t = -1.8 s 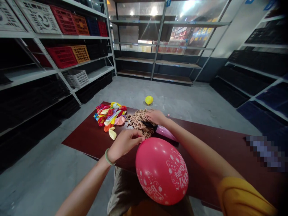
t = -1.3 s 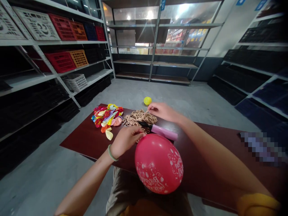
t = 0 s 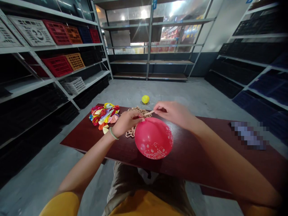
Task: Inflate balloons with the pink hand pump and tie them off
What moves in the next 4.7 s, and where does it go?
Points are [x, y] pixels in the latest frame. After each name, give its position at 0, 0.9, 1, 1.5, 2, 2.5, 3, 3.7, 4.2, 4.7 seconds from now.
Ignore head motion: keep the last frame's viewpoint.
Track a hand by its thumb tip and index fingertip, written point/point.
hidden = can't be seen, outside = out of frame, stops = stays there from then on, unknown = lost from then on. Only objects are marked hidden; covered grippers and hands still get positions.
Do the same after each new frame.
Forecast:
red Happy Birthday balloon: [154, 138] [150, 127] [150, 126] [157, 122] [158, 120] [156, 116] [149, 122] [151, 115] [151, 108] [149, 125]
piece of beige cord: [148, 113] [140, 123] [141, 120] [146, 118] [151, 118] [143, 115] [142, 120] [143, 118] [144, 118] [148, 122]
left hand: [143, 119]/[144, 121] [145, 110]/[143, 114] [145, 110]/[144, 114] [144, 112]/[143, 114] [145, 115]/[143, 118] [144, 120]/[143, 122] [142, 118]/[140, 122] [141, 112]/[139, 115] [141, 115]/[139, 118] [143, 122]/[144, 121]
right hand: [155, 111]/[154, 114] [144, 126]/[143, 128] [141, 128]/[144, 128] [152, 126]/[150, 130] [168, 120]/[168, 125] [152, 112]/[141, 108] [149, 111]/[148, 114] [145, 126]/[148, 122] [151, 122]/[149, 123] [158, 124]/[155, 127]

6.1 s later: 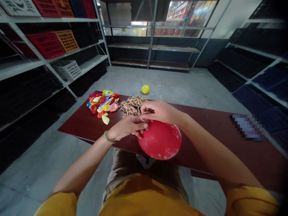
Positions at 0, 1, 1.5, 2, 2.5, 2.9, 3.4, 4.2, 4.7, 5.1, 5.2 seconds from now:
red Happy Birthday balloon: [160, 138] [156, 130] [152, 121] [151, 117] [150, 126] [153, 124] [155, 127] [157, 138] [161, 123] [156, 122] [154, 117]
piece of beige cord: [143, 119] [142, 118] [144, 116] [141, 116] [140, 118] [137, 116] [138, 117] [145, 115] [149, 114] stops
left hand: [150, 126]/[147, 130] [147, 123]/[147, 127] [143, 117]/[143, 123] [145, 122]/[142, 124] [144, 122]/[139, 122] [139, 118]/[137, 119] [139, 120]/[137, 119] [140, 115]/[140, 116] [147, 113]/[144, 115] [146, 115]/[144, 120] [146, 116]/[144, 120]
right hand: [141, 117]/[144, 116] [150, 119]/[147, 121] [149, 126]/[146, 128] [152, 124]/[144, 123] [145, 120]/[145, 122] [143, 120]/[143, 122] [141, 119]/[141, 122] [155, 113]/[156, 117] [156, 111]/[154, 113] [159, 106]/[155, 108] [160, 107]/[157, 109]

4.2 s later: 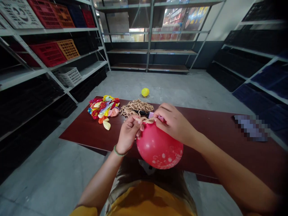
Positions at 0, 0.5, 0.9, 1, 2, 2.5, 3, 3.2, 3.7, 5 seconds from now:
red Happy Birthday balloon: [160, 143] [165, 129] [163, 127] [160, 122] [163, 94] [178, 84] [182, 71] [175, 78] [145, 94] [145, 94]
piece of beige cord: [146, 121] [150, 119] [149, 117] [150, 118] [154, 121] [160, 110] [169, 94] [167, 96] hidden hidden
pale yellow balloon: [107, 125] [107, 125] [107, 125] [107, 125] [107, 125] [107, 125] [107, 125] [107, 125] [107, 125] [144, 121]
left hand: [142, 121]/[141, 121] [148, 119]/[146, 120] [147, 120]/[145, 125] [148, 121]/[145, 125] [155, 121]/[154, 122] [157, 112]/[153, 103] [140, 98]/[139, 97] [136, 101]/[136, 100] [108, 112]/[109, 111] [143, 122]/[145, 127]
right hand: [157, 118]/[157, 122] [157, 116]/[155, 119] [160, 111]/[156, 113] [161, 112]/[158, 114] [166, 109]/[172, 98] [177, 100]/[182, 95] [178, 80]/[185, 78] [171, 83]/[171, 83] [119, 104]/[119, 102] [148, 115]/[144, 116]

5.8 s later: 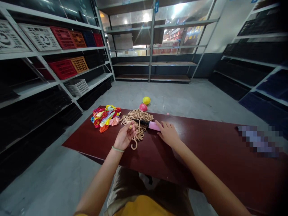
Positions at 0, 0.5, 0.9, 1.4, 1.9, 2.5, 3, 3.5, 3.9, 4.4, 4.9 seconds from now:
pale yellow balloon: [130, 126] [118, 124] [137, 126] [134, 123] [129, 119] [128, 119] [123, 121] [121, 122] [115, 124] [104, 106] [120, 112]
pink hand pump: [154, 126] [162, 132] [165, 133] [170, 133] [158, 136] [151, 140] [146, 142] [145, 143] [142, 144] [152, 151] [143, 146]
left hand: [131, 123]/[133, 123] [120, 122]/[122, 121] [139, 125]/[141, 125] [133, 120]/[136, 120] [129, 115]/[132, 116] [131, 117]/[134, 119] [126, 120]/[130, 118] [124, 121]/[129, 123] [121, 119]/[125, 124] [114, 108]/[118, 112] [128, 117]/[130, 122]
right hand: [159, 132]/[156, 122] [169, 139]/[162, 128] [172, 141]/[163, 127] [180, 143]/[169, 127] [166, 145]/[158, 131] [159, 148]/[153, 133] [153, 151]/[149, 136] [151, 152]/[148, 137] [150, 154]/[146, 139] [160, 160]/[158, 145] [149, 155]/[148, 140]

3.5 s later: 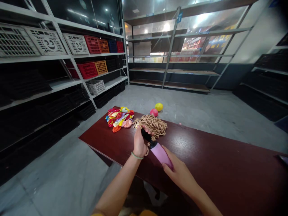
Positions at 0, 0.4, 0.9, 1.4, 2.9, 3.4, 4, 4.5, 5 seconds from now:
pale yellow balloon: [137, 126] [132, 127] [124, 108] [137, 116] [127, 110] [134, 113] [131, 109] [124, 109] [124, 111]
pink hand pump: [159, 152] [156, 153] [168, 163] [158, 155] [170, 168] [154, 153] [161, 159] stops
left hand: [140, 124]/[145, 128] [137, 123]/[140, 128] [132, 110]/[135, 115] [145, 121]/[146, 127] [136, 115]/[137, 119] [142, 119]/[143, 124] [139, 117]/[141, 122] [134, 114]/[135, 119] [134, 117]/[135, 122]
right hand: [165, 163]/[162, 146] [163, 165]/[160, 148] [174, 175]/[174, 157] [161, 166]/[162, 149] [177, 181]/[174, 162] [160, 166]/[160, 148] [166, 169]/[164, 152] stops

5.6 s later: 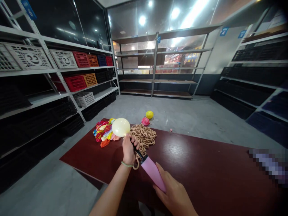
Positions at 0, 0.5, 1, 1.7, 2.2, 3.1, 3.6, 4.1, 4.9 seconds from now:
pale yellow balloon: [121, 127] [124, 129] [112, 125] [120, 128] [115, 123] [117, 123] [115, 122] [114, 123] [104, 126]
pink hand pump: [151, 169] [151, 169] [156, 176] [149, 165] [165, 177] [162, 178] [156, 175] [156, 174] [153, 175]
left hand: [130, 132]/[131, 137] [133, 136]/[135, 142] [125, 130]/[125, 134] [132, 134]/[134, 140] [128, 128]/[128, 132] [131, 130]/[131, 134] [130, 131]/[131, 136] [128, 132]/[129, 137] [121, 131]/[122, 136]
right hand: [159, 184]/[156, 163] [158, 183]/[156, 163] [166, 189]/[161, 169] [157, 177]/[154, 159] [175, 188]/[168, 169] [171, 190]/[166, 170] [164, 189]/[162, 168] [163, 185]/[160, 166] [160, 184]/[157, 166]

